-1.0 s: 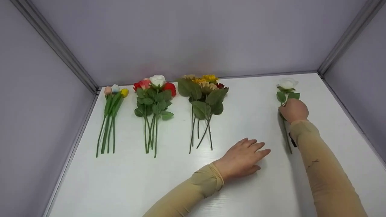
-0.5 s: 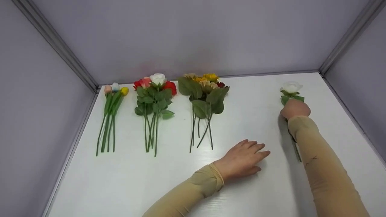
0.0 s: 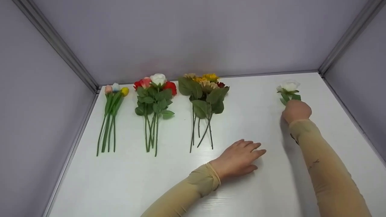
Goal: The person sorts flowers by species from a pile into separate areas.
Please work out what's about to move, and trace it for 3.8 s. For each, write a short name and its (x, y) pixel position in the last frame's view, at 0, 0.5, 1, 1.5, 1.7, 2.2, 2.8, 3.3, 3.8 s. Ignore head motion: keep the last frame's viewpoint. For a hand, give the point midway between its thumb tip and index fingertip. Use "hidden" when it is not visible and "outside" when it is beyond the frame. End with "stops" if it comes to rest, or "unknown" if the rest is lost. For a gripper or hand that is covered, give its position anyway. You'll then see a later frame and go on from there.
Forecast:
white rose with leafy stem: (290, 99) (284, 92) (251, 87) (230, 94) (226, 93) (225, 95) (212, 96) (169, 101) (152, 102)
left hand: (260, 157) (250, 143) (237, 135) (227, 140) (225, 138) (223, 139) (209, 131) (174, 129) (164, 130)
right hand: (289, 112) (282, 96) (248, 94) (230, 102) (229, 101) (224, 108) (210, 109) (188, 112) (176, 120)

